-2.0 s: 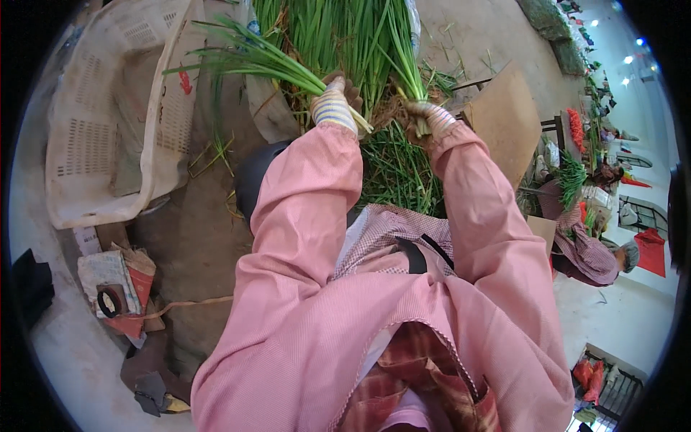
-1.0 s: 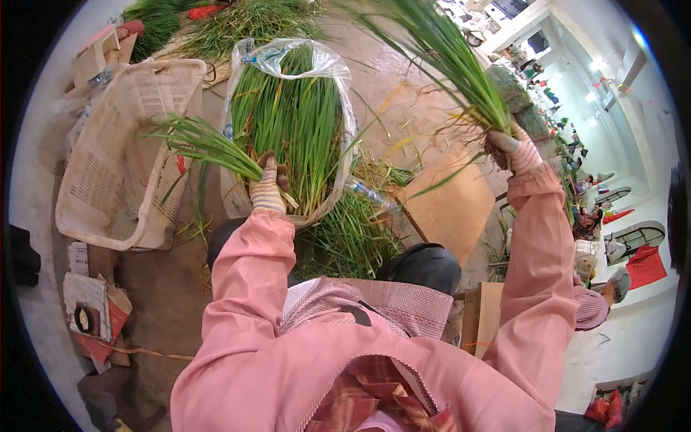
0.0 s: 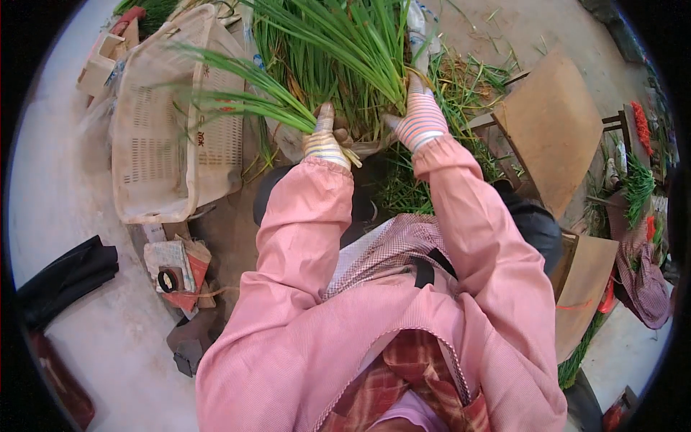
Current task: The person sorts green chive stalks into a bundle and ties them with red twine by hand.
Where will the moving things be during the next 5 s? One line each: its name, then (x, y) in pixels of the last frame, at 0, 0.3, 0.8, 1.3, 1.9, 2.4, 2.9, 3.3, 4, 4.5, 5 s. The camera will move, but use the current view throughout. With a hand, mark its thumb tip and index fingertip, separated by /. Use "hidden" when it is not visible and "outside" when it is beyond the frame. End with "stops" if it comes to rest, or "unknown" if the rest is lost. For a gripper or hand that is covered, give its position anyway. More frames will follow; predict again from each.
bundle of cleaned green chive stalks: (276, 106) (301, 101) (313, 100) (342, 90) (289, 95) (317, 87) (338, 112) (319, 110) (285, 118) (214, 149) (287, 175)
handful of untrimmed green chives: (367, 56) (384, 84) (431, 91) stops
left hand: (318, 109)/(322, 107) (340, 106)/(340, 106) (352, 105)/(353, 100) (378, 100)/(370, 111) (339, 97)/(328, 108) (337, 100)/(349, 111) (365, 128)/(361, 129) (356, 126)/(344, 129) (319, 129)/(314, 127) (210, 122)/(222, 102) (331, 166)/(328, 165)
right hand: (389, 111)/(414, 75) (418, 109)/(426, 95) (392, 139)/(405, 119) (399, 158)/(387, 130) (397, 154)/(398, 142) (380, 152)/(379, 143) (371, 136)/(370, 131) (365, 137)/(365, 135) (489, 129)/(489, 126) (455, 140)/(455, 136) (430, 128)/(419, 136)

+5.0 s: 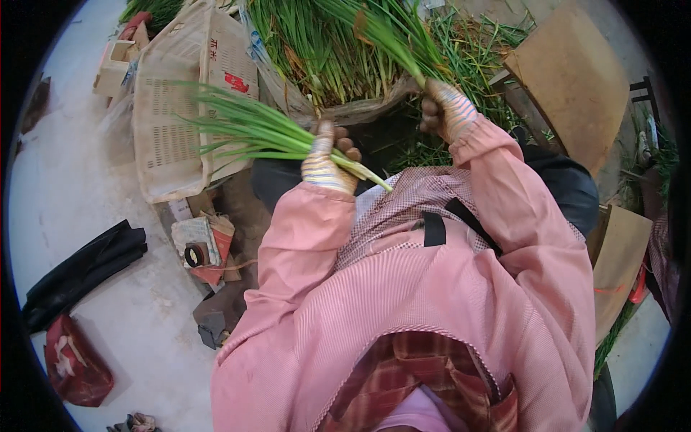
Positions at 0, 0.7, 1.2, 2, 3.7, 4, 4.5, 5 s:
bundle of cleaned green chive stalks: (283, 136) (345, 105) (296, 75) (341, 100) (281, 165) (88, 197) (311, 111) (338, 72)
left hand: (326, 124)/(324, 124) (396, 115)/(391, 121) (349, 81)/(348, 82) (385, 125)/(381, 124) (280, 220)/(301, 202) (90, 197)/(86, 159) (338, 105)/(347, 93) (386, 80)/(384, 84)
right hand: (429, 78)/(419, 88) (407, 119)/(403, 118) (434, 140)/(447, 139) (385, 162)/(387, 149) (365, 67)/(364, 58) (436, 167)/(439, 161) (447, 112)/(461, 101) (417, 119)/(411, 106)

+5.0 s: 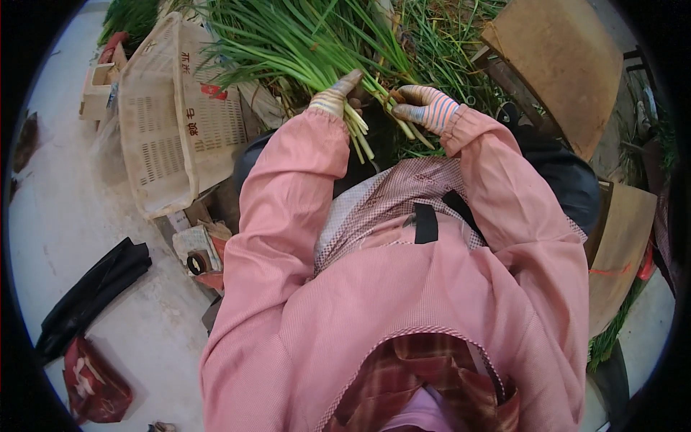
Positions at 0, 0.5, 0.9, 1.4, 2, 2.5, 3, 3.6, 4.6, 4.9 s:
bundle of cleaned green chive stalks: (306, 70) (293, 88) (221, 90) (270, 80) (301, 101) (256, 107) (176, 109) (246, 60) (189, 109) (203, 120)
few chive stalks with withered leaves: hidden hidden hidden hidden hidden hidden hidden hidden (429, 38) outside
left hand: (357, 72)/(356, 76) (342, 83)/(337, 89) (258, 74)/(264, 76) (301, 79)/(309, 76) (343, 114)/(344, 118) (312, 99)/(308, 107) (180, 97)/(195, 79) (257, 71)/(267, 54) (213, 93)/(217, 85) (209, 100)/(216, 101)
right hand: (392, 109)/(387, 96) (361, 82)/(356, 80) (380, 117)/(389, 107) (355, 115)/(350, 113) (354, 129)/(349, 117) (383, 129)/(390, 118) (449, 113)/(453, 109) (410, 101)/(420, 103) (415, 76)/(421, 71) (464, 8)/(458, 10)

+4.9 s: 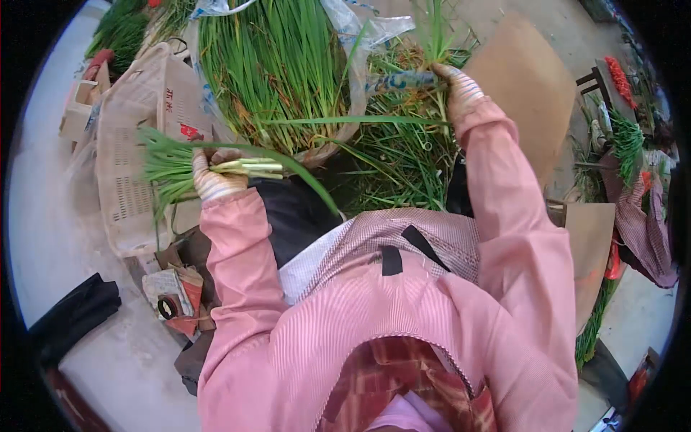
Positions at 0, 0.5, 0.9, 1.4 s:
bundle of cleaned green chive stalks: (189, 167) (137, 212) (317, 115) (179, 136)
few chive stalks with withered leaves: (437, 49) (469, 55) (371, 142) (303, 129)
left hand: (195, 147)/(201, 150) (139, 181)/(145, 172) (361, 125)/(357, 136) (223, 107)/(226, 114)
right hand: (430, 70)/(424, 71) (482, 84)/(472, 68) (384, 177)/(366, 149) (385, 161)/(380, 159)

